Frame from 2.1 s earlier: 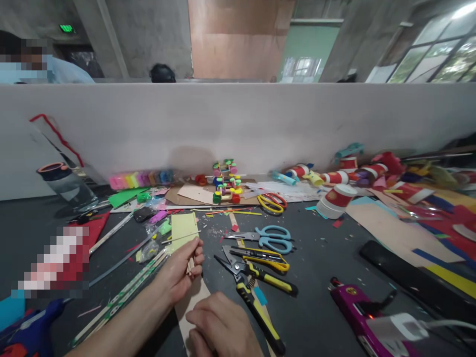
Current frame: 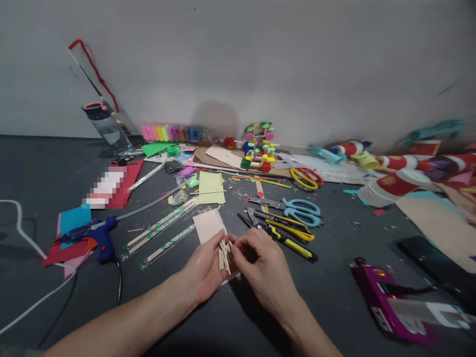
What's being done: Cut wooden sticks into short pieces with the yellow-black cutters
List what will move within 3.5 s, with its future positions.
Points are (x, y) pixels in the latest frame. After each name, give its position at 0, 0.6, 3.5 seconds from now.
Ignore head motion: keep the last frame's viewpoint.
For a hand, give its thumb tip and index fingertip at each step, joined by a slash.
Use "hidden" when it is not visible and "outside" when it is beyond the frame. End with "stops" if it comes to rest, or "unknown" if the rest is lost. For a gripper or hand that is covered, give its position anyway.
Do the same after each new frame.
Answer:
left hand: (224, 231)/(232, 237) (230, 237)/(236, 244) (192, 208)/(191, 227)
right hand: (236, 242)/(238, 254) (219, 273)/(221, 237) (292, 198)/(283, 191)

